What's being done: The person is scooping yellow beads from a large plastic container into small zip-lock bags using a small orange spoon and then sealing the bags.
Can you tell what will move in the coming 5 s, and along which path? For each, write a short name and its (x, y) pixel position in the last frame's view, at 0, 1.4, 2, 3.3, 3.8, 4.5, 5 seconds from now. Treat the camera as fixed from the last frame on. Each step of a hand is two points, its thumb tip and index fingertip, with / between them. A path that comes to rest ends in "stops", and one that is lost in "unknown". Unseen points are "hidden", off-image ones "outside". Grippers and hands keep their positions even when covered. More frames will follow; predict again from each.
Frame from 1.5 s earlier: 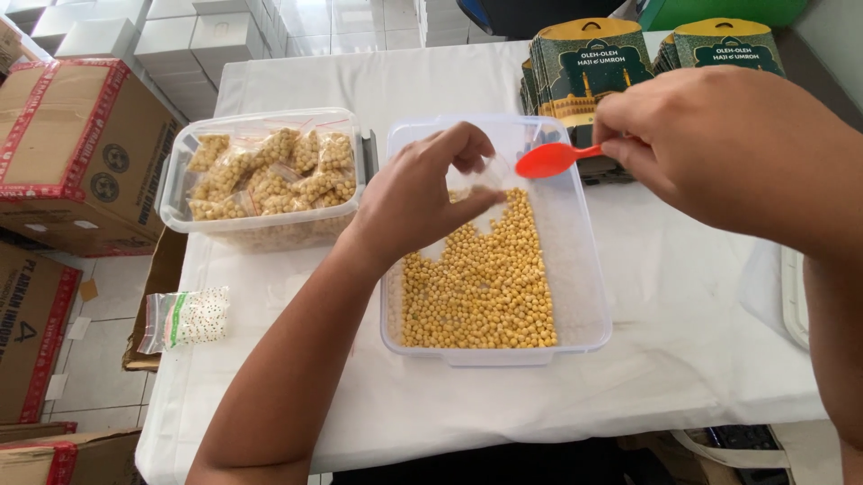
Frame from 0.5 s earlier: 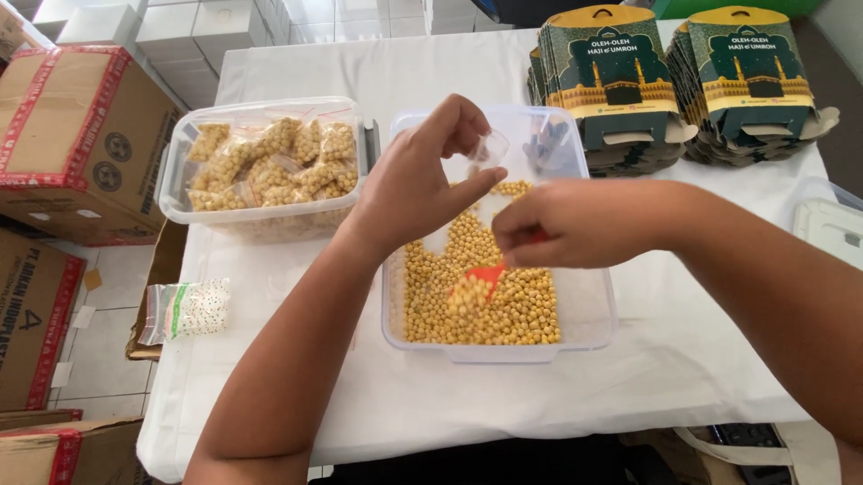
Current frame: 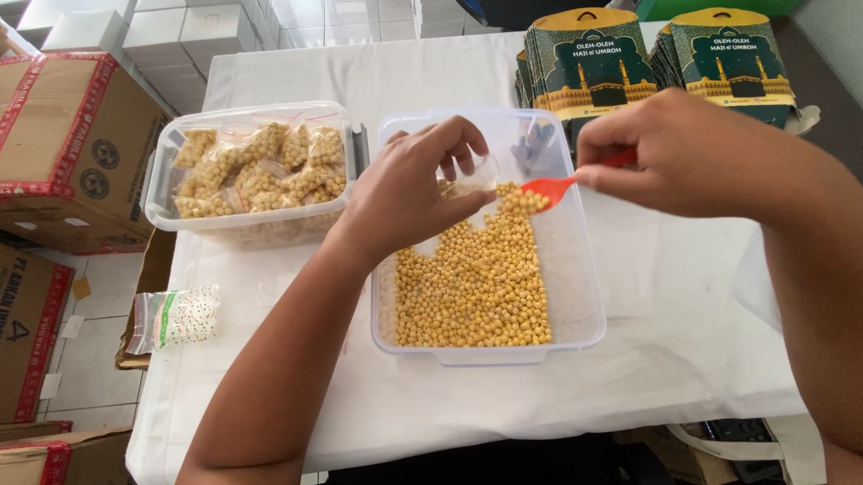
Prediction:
orange plastic spoon: (566, 182) (500, 276) (512, 260) (507, 253) (488, 285) (550, 144) (462, 277)
small zip bag of yellow beads: (471, 179) (474, 162) (463, 155) (478, 164) (474, 159) (473, 178) (464, 165)
left hand: (494, 201)/(479, 163) (495, 176)/(467, 148) (493, 167)/(465, 137) (493, 176)/(471, 148) (492, 168)/(471, 143) (502, 200)/(482, 156) (497, 192)/(472, 133)
right hand: (581, 179)/(607, 193) (527, 245)/(511, 262) (530, 243)/(540, 258) (523, 233)/(546, 251) (506, 274)/(526, 285) (576, 133)/(598, 142) (503, 210)/(493, 213)

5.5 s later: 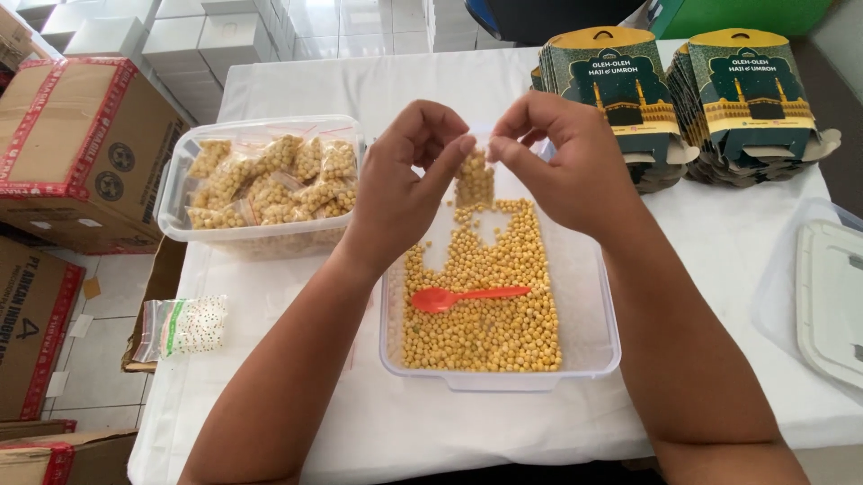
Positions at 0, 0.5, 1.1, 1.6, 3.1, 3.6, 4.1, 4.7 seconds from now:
stack of empty red-striped zip bags: hidden hidden hidden hidden (316, 313) (337, 297) (333, 299) (195, 165)
left hand: (472, 140)/(464, 142) (469, 143)/(465, 151) (474, 149)/(465, 161) (450, 134)/(443, 145) (241, 215)/(224, 150) (324, 312)/(322, 269) (317, 308)/(324, 280) (199, 169)/(182, 161)
right hand: (492, 142)/(497, 152) (502, 134)/(505, 143) (491, 146)/(496, 157) (488, 145)/(497, 159) (459, 207)/(489, 222) (458, 208)/(489, 223) (462, 211)/(490, 223) (461, 217)/(489, 230)

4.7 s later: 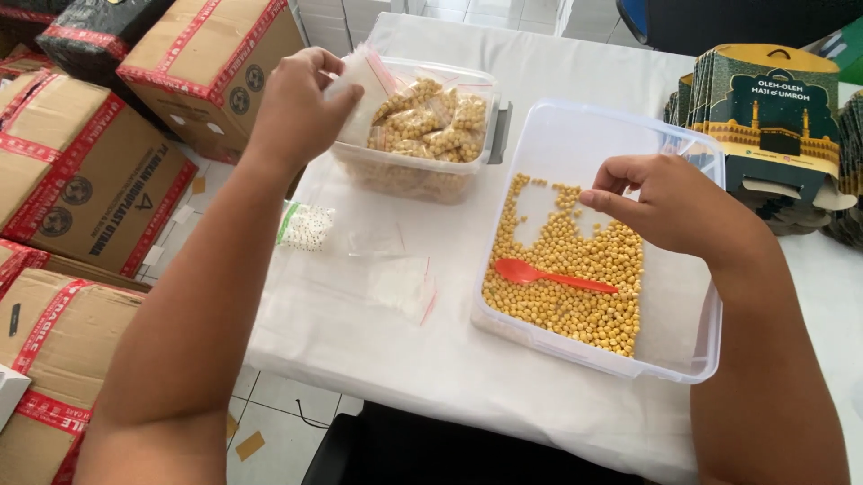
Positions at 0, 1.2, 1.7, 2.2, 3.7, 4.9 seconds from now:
stack of empty red-striped zip bags: (361, 84) (357, 105) stops
stack of empty red-striped zip bags: (402, 286) (402, 286) (407, 292) (433, 108) (435, 119) hidden
dotted plastic packet with green stripe: (302, 225) (302, 225) (302, 225) (302, 225) (318, 128) (418, 119)
left hand: (361, 88)/(348, 79) (392, 270)/(392, 271) (398, 307)/(397, 270) (415, 106)/(389, 118) (307, 137)/(323, 116) (475, 195)/(497, 105)
right hand: (582, 195)/(604, 216) (578, 200)/(601, 219) (578, 200)/(599, 218) (581, 203)/(603, 220) (583, 204)/(601, 223) outside

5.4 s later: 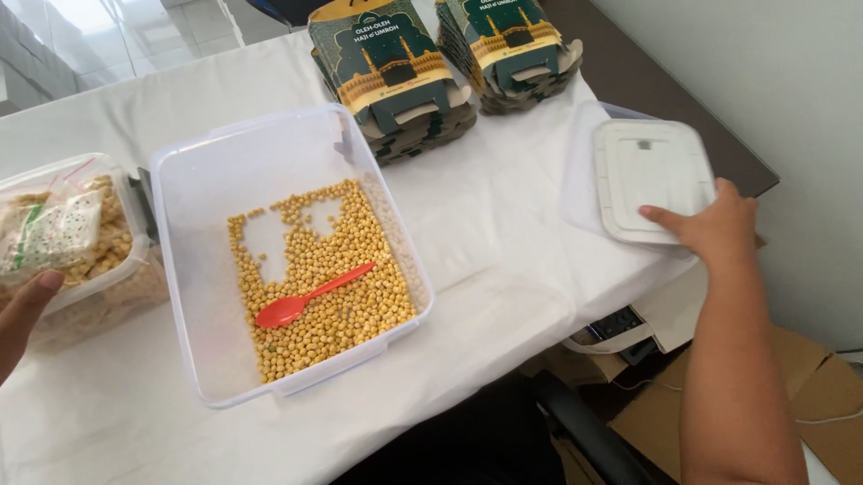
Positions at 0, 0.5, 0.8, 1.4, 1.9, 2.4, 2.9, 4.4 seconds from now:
white lid with gray handle: (654, 179) (393, 19) outside (16, 242) (41, 232) (55, 231) (69, 223) (6, 113)
small clear container of filled bags: (67, 249) (67, 249) (67, 249) (67, 249) (67, 249) (93, 283) (109, 275) (47, 169)
left hand: (67, 271)/(57, 234) outside outside outside outside outside outside (43, 309)/outside
right hand: (642, 208)/(723, 183) (424, 66)/outside outside (27, 258)/outside (70, 251)/(115, 178) (86, 246)/(131, 189) (90, 219)/(75, 168) unknown

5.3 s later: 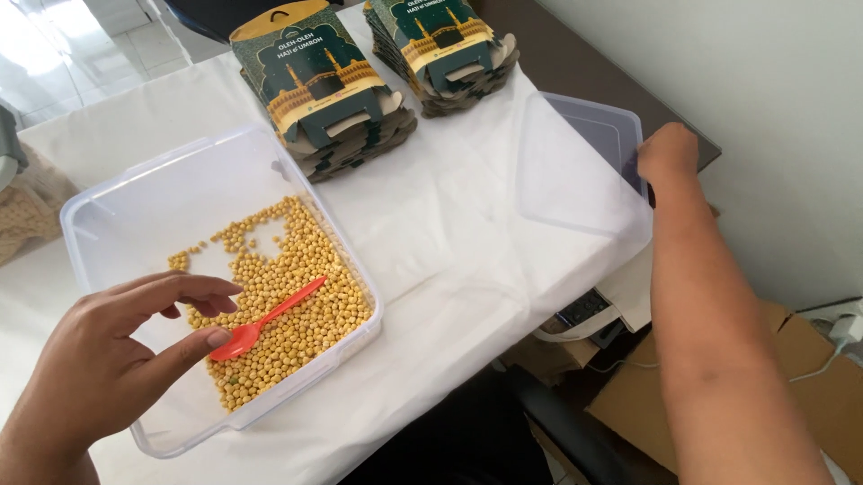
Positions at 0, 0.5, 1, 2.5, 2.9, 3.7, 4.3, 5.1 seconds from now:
large translucent lid: (583, 164) (608, 168) (300, 157) (169, 287) (194, 278) (181, 286) (167, 293) (165, 297)
left hand: (228, 334)/(230, 304) (222, 328)/(226, 304) (64, 343)/(12, 229) (48, 343)/(40, 302) (67, 347)/(6, 288) (253, 406)/(97, 278) (237, 407)/(56, 267) (199, 390)/(84, 281)
right hand: (649, 152)/(648, 161) (665, 184)/(687, 168) (476, 41)/(469, 74) (285, 205)/(270, 173) (294, 211)/(280, 179) (177, 261)/(156, 128) (12, 363)/outside outside/(185, 372)

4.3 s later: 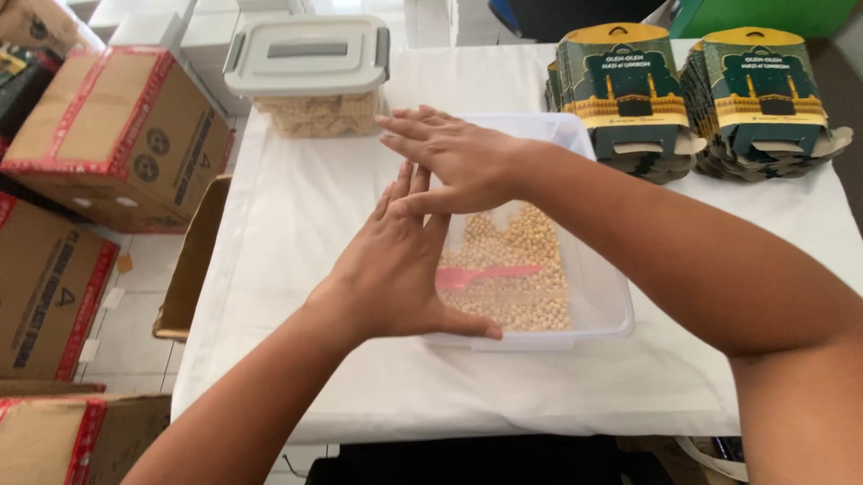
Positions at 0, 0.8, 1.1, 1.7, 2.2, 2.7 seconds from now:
large translucent lid: (519, 222) (518, 224) (522, 233) (473, 76) (471, 38) (476, 41)
large clear container of yellow beads: (515, 238) (515, 238) (515, 238) (472, 114) (469, 77) (475, 80)
left hand: (502, 335)/(456, 164) (491, 305)/(456, 181) (442, 348)/(440, 230) (439, 175)/(420, 117) (428, 127)/(417, 70) (465, 249)/(453, 201)
right hand: (393, 211)/(377, 137) (615, 433)/(553, 293) (544, 384)/(589, 292) (515, 168)/(527, 116) (505, 128)/(517, 78) (512, 243)/(522, 213)

